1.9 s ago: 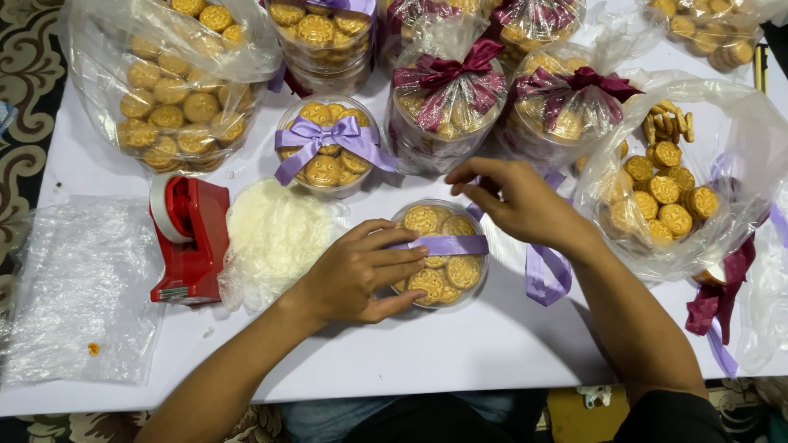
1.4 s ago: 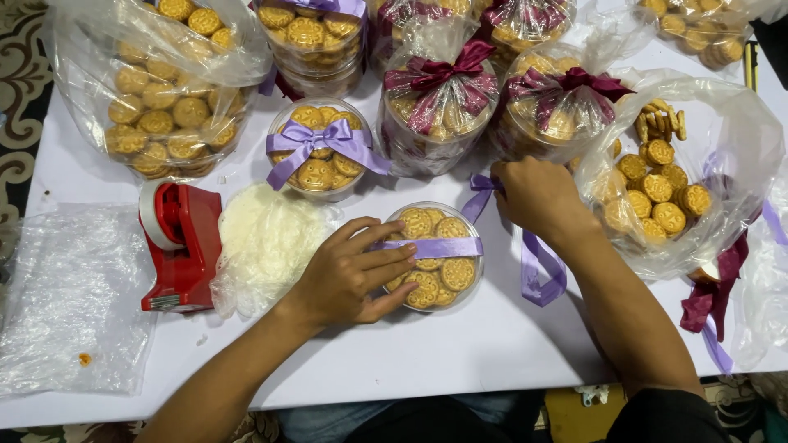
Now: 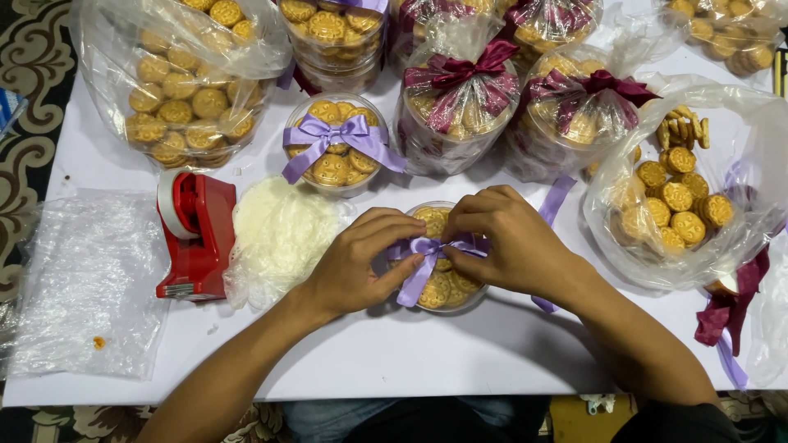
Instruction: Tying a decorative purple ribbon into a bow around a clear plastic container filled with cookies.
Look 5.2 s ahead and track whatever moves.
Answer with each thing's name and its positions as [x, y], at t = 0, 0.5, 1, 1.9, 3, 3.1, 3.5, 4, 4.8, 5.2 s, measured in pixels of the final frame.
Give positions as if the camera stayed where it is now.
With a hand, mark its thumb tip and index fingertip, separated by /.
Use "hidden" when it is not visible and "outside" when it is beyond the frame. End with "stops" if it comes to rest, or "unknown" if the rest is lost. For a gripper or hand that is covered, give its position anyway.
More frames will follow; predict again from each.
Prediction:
left hand: [421, 257]/[426, 234] [411, 246]/[421, 230] [145, 282]/[163, 236] [167, 277]/[144, 259] [320, 305]/[311, 280] [375, 288]/[372, 250] [435, 246]/[440, 177] [432, 247]/[435, 174] [433, 246]/[440, 185] [429, 248]/[440, 201]
right hand: [447, 252]/[449, 245] [442, 252]/[447, 248] [444, 255]/[444, 247] [443, 256]/[442, 244] [440, 256]/[445, 243] [438, 256]/[445, 244] [441, 256]/[447, 244] [459, 223]/[457, 215] [443, 253]/[441, 245] [443, 260]/[440, 252]

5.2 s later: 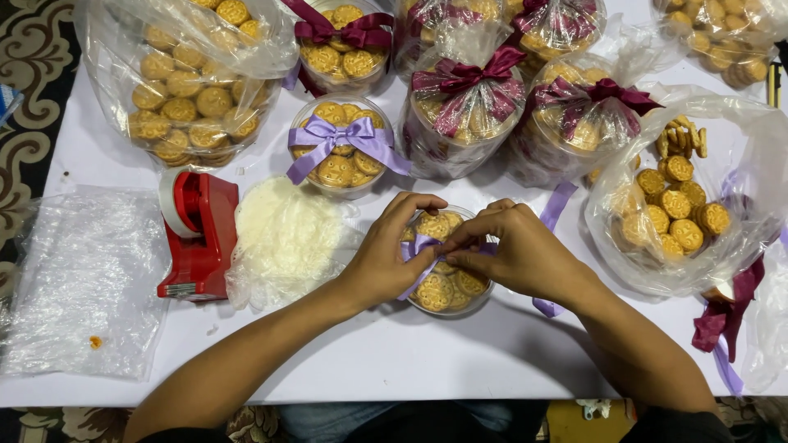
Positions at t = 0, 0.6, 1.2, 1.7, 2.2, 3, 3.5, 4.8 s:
left hand: [433, 250]/[445, 203] [441, 249]/[446, 216] [438, 249]/[445, 222] [436, 250]/[442, 228] [438, 251]/[437, 230] stops
right hand: [448, 262]/[445, 254] [448, 267]/[444, 261] [448, 264]/[442, 255] [455, 240]/[449, 238] [452, 262]/[450, 264] [446, 264]/[441, 264] [449, 262]/[448, 266] [449, 242]/[446, 240]

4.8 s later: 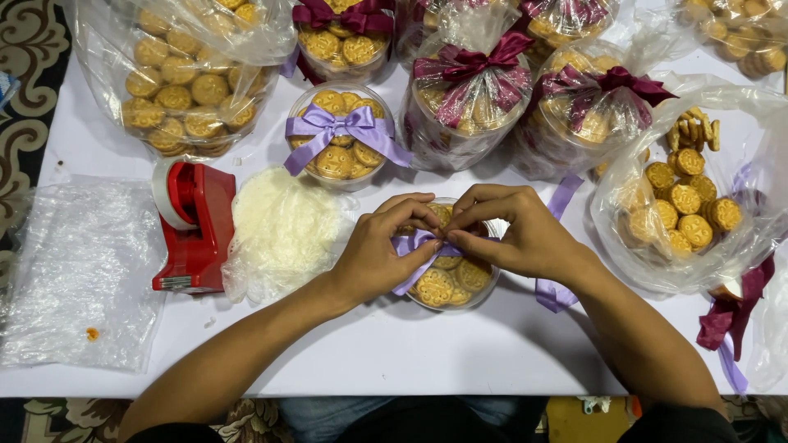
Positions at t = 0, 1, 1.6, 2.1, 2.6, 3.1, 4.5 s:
right hand: [449, 236]/[446, 235] [449, 258]/[445, 249] [448, 247]/[442, 243] [445, 241]/[443, 239] [444, 245]/[444, 237] [447, 245]/[447, 233] [449, 256]/[453, 221]

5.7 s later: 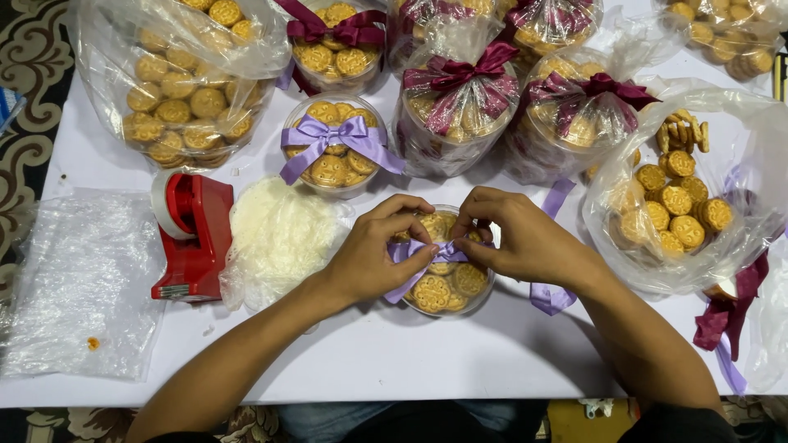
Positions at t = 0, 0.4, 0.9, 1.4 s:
clear round cookie container with purple ribbon band: [443, 261] [445, 260] [438, 273] [334, 137]
purple ribbon bow: [440, 251] [441, 251] [436, 264] [329, 119]
left hand: [431, 252]/[427, 245] [448, 288]/[428, 204] [420, 325]/[398, 225] [313, 214]/[275, 61]
right hand: [461, 244]/[462, 241] [490, 229]/[472, 210] [463, 326]/[469, 216] [373, 209]/[356, 71]

